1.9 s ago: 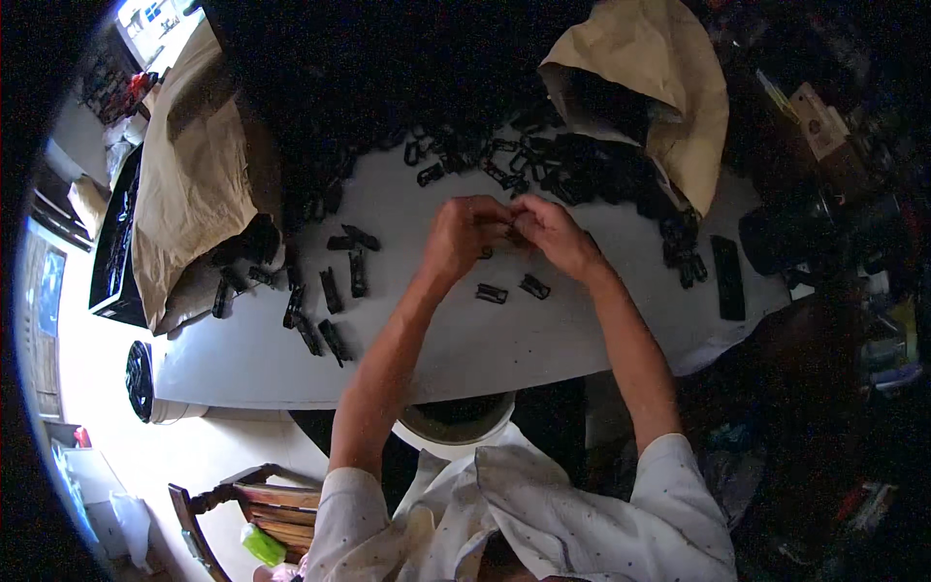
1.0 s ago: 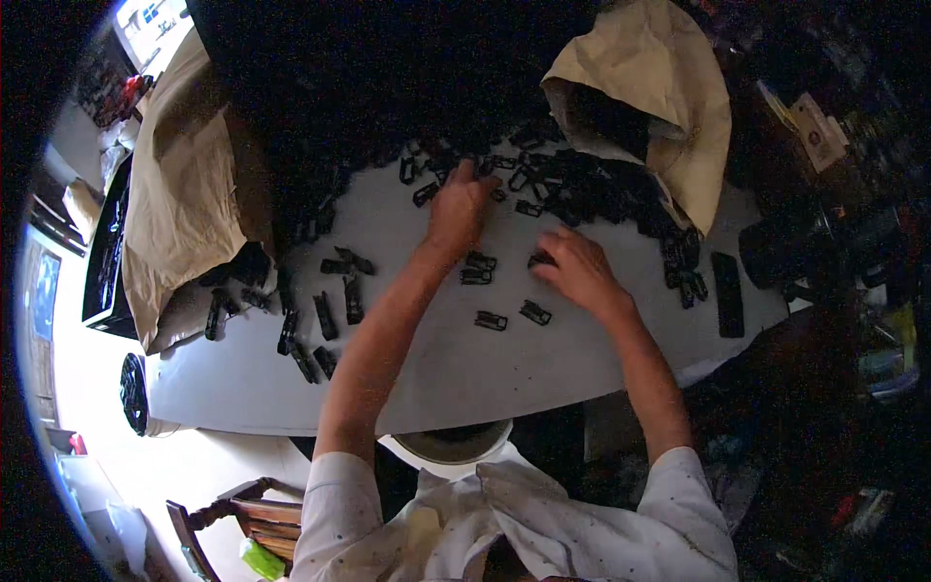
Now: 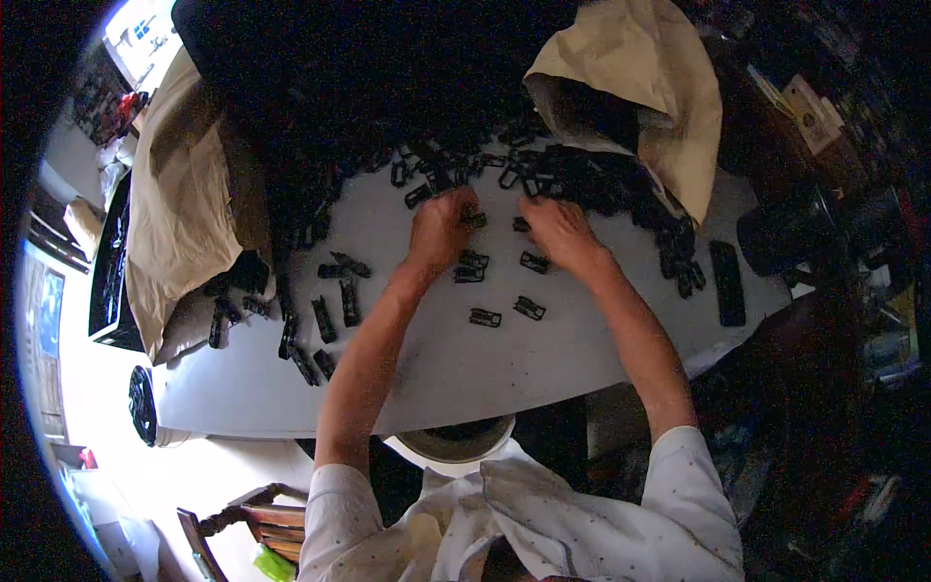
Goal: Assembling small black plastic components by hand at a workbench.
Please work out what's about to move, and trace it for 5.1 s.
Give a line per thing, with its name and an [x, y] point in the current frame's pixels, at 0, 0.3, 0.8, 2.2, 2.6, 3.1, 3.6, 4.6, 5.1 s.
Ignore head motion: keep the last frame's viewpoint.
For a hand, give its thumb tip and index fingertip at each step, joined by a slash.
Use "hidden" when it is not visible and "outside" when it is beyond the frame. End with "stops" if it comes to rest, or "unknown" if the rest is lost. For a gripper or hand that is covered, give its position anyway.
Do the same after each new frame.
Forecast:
small black clip plate: [484, 317] [484, 317] [484, 317] [480, 310] [485, 318] [444, 366] hidden hidden hidden
long black clip body: [349, 301] [349, 301] [349, 301] [362, 292] [414, 350] [434, 369] [439, 385] hidden hidden
black plastic loop frame: hidden [584, 261] [580, 254] [482, 304] [488, 314] [446, 365] hidden hidden hidden
left hand: [470, 222]/[468, 208] [444, 222]/[450, 201] [425, 289]/[429, 277] [362, 305]/[356, 287] [388, 349]/[401, 340] [418, 360]/[434, 349] [447, 382]/[449, 360] [445, 430]/[448, 418] [483, 444]/[493, 429]
right hand: [532, 232]/[533, 210] [566, 224]/[571, 206] [582, 265]/[586, 245] [494, 315]/[491, 295] [495, 321]/[491, 304] [464, 368]/[453, 354] [462, 390]/[456, 381] [666, 249]/[688, 230] [622, 261]/[639, 235]

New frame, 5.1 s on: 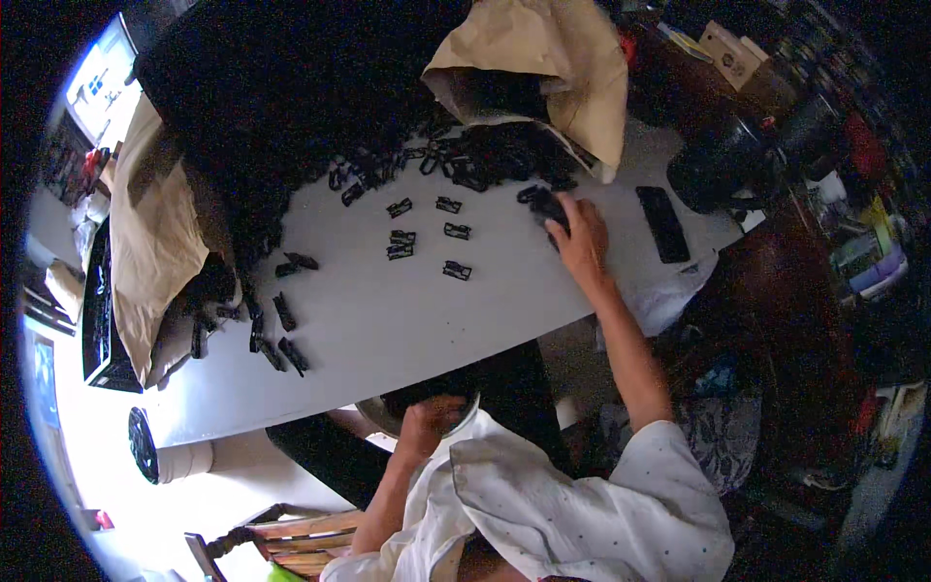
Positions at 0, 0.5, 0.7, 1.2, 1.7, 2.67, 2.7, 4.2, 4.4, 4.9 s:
small black clip plate: [457, 271] [457, 271] [457, 271] [457, 271] [457, 271] [457, 271] [457, 273] [426, 300] [391, 339] [387, 355]
long black clip body: [294, 356] [294, 356] [294, 356] [294, 356] [294, 356] [294, 356] [294, 356] [332, 349] [354, 349] [371, 359]
black plastic loop frame: hidden hidden hidden [511, 267] [476, 315] [462, 270] [465, 267] [433, 293] [402, 330] [399, 349]
left hand: [450, 418]/[457, 401] [461, 421]/[467, 410] [461, 421]/[466, 409] [457, 423]/[461, 409] [451, 401]/[456, 390] [422, 329]/[423, 314] [409, 331]/[405, 312] [338, 354]/[330, 331] [356, 351]/[353, 334] [362, 359]/[371, 343]
right hand: [550, 221]/[561, 194] [534, 207]/[543, 192] [526, 209]/[541, 192] [521, 255]/[530, 237] [479, 301]/[475, 290] [461, 307]/[457, 285] [464, 292]/[464, 270] [436, 310]/[436, 299] [403, 341]/[398, 325] [414, 361]/[400, 341]

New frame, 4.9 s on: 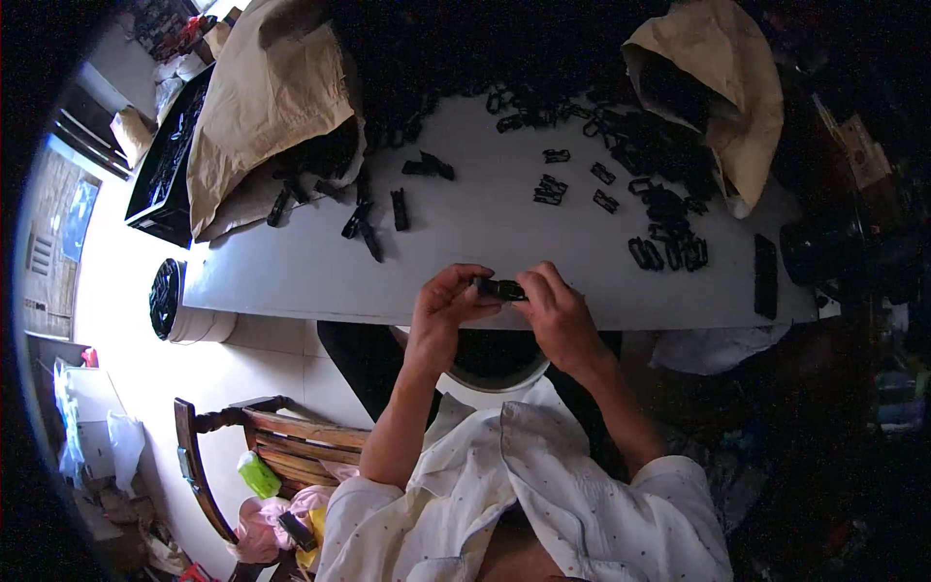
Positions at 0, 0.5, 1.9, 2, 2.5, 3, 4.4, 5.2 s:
small black clip plate: [547, 198] [547, 198] [540, 224] [541, 242] [532, 258] [526, 258] [517, 293] hidden
long black clip body: [490, 290] [497, 308] hidden hidden hidden hidden hidden hidden
long black clip body: [400, 210] [400, 210] [400, 210] [400, 210] [400, 210] [400, 210] [509, 291] [493, 358]
black plastic loop frame: [511, 290] [513, 309] hidden hidden hidden hidden hidden hidden
black plastic loop frame: [639, 253] [639, 253] [598, 252] [578, 272] [543, 255] [531, 256] [520, 293] hidden
left hand: [478, 286]/[489, 273] [498, 315]/[501, 298] [527, 229]/[530, 213] [525, 244]/[529, 228] [474, 269]/[474, 242] [383, 239]/[375, 223] [510, 292]/[515, 269] [502, 360]/[507, 345]
right hand: [522, 307]/[520, 282] [504, 330]/[512, 300] [605, 254]/[606, 239] [586, 278]/[586, 260] [551, 273]/[554, 247] [536, 275]/[540, 249] [524, 310]/[520, 288] [592, 289]/[590, 277]

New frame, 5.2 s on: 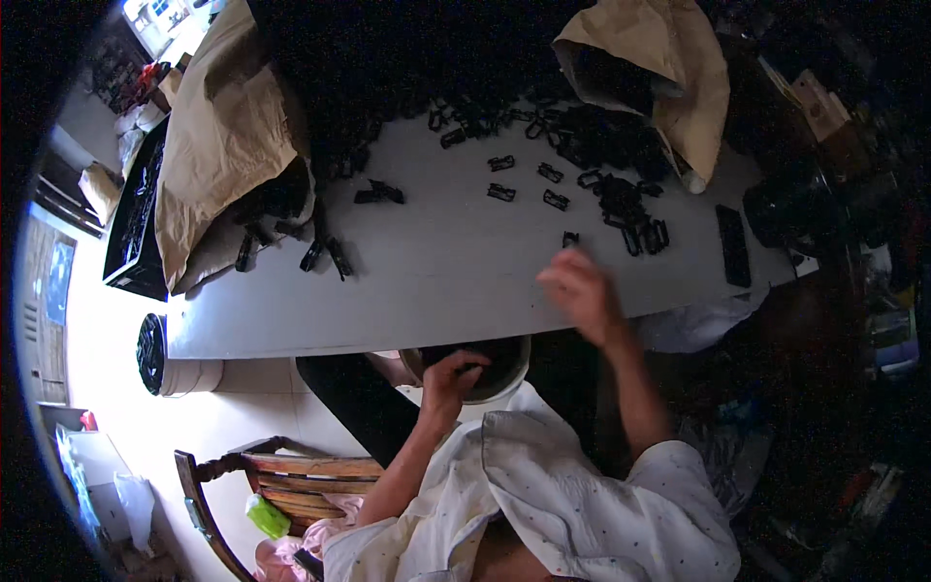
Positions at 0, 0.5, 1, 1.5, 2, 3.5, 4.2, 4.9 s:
small black clip plate: [500, 192] [500, 192] [500, 192] [503, 190] [500, 195] [474, 290] hidden hidden
long black clip body: [387, 192] [387, 192] [387, 192] [392, 194] [413, 202] [454, 282] [479, 380] hidden
black plastic loop frame: [570, 242] [565, 249] [522, 238] [507, 187] [503, 193] [479, 292] hidden hidden
left hand: [479, 371]/[482, 355] [494, 332]/[503, 322] [509, 246]/[507, 237] [367, 204]/[380, 182] [395, 207]/[406, 197] [472, 288]/[474, 264] [476, 379]/[481, 373] [481, 380]/[491, 362]
right hand: [557, 289]/[553, 277] [579, 247]/[564, 233] [525, 254]/[524, 229] [515, 199]/[519, 182] [511, 203]/[515, 187] [476, 301]/[477, 280] [553, 221]/[543, 213] [539, 220]/[544, 208]

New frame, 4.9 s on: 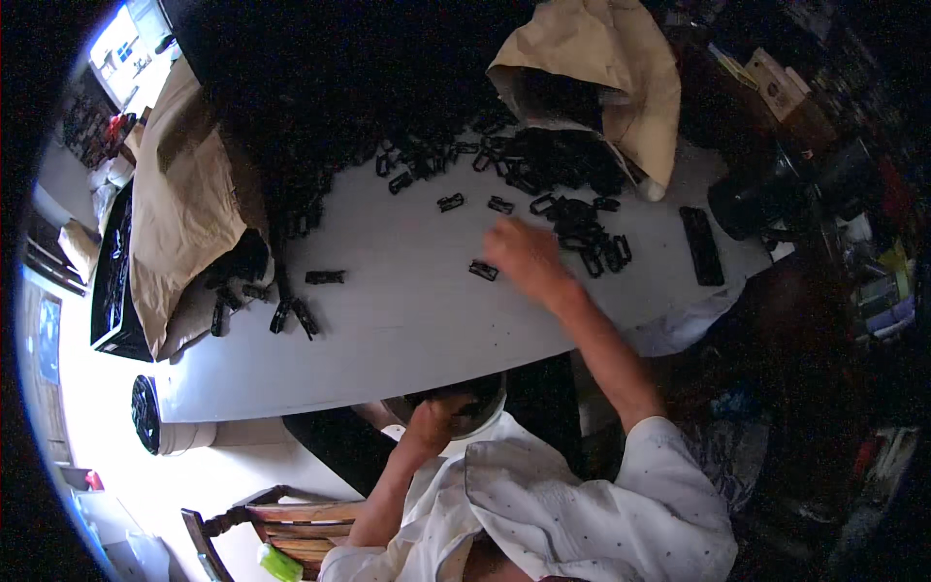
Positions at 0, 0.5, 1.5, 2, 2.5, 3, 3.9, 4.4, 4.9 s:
small black clip plate: [483, 271] [483, 271] [470, 270] [465, 270] [414, 302] [402, 339] hidden hidden hidden
long black clip body: [326, 276] [326, 276] [326, 276] [330, 276] [387, 301] [409, 325] [430, 371] hidden hidden
black plastic loop frame: [541, 204] [539, 205] [488, 261] [484, 264] [450, 281] [436, 313] hidden hidden hidden
black plastic loop frame: hidden hidden hidden hidden hidden hidden hidden [571, 198] [530, 233]
left hand: [460, 416]/[468, 398] [479, 400]/[493, 376] [399, 301]/[392, 284] [322, 287]/[327, 272] [384, 297]/[395, 293] [408, 304]/[422, 299] [434, 365]/[438, 350] [453, 411]/[457, 396] [451, 424]/[465, 405]
right hand: [496, 253]/[500, 240] [532, 219]/[527, 202] [498, 274]/[501, 252] [496, 276]/[499, 255] [457, 299]/[456, 284] [456, 322]/[443, 300] [444, 366]/[448, 347] [576, 202]/[575, 192] [543, 245]/[534, 234]

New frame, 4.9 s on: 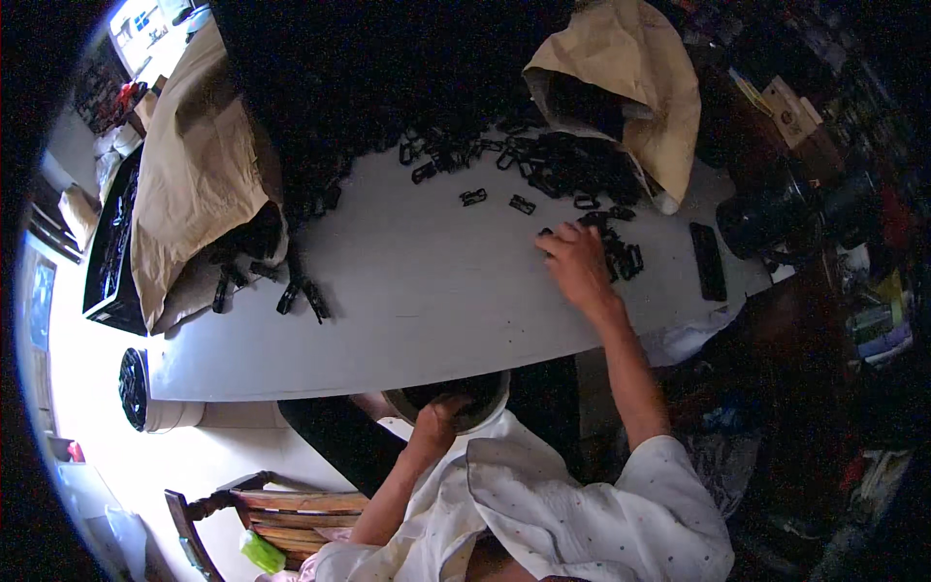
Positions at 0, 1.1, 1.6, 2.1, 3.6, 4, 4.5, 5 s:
small black clip plate: [521, 205] [523, 204] [525, 207] [483, 272] hidden hidden hidden hidden
long black clip body: [316, 300] [316, 300] [316, 300] [344, 289] [431, 347] [446, 371] hidden hidden
black plastic loop frame: [547, 236] [534, 200] [531, 204] [488, 265] hidden hidden hidden hidden
black plastic loop frame: hidden hidden hidden hidden hidden hidden [540, 176] [518, 198]
left hand: [451, 420]/[467, 401] [420, 399]/[427, 386] [310, 339]/[312, 328] [348, 298]/[337, 290] [441, 349]/[438, 332] [446, 374]/[447, 356] [450, 408]/[457, 392] [464, 417]/[472, 402]
right hand: [559, 248]/[551, 236] [537, 210]/[541, 192] [543, 210]/[541, 198] [491, 278]/[488, 274] [458, 352]/[455, 338] [453, 386]/[461, 357] [540, 186]/[533, 175] [529, 217]/[520, 203]

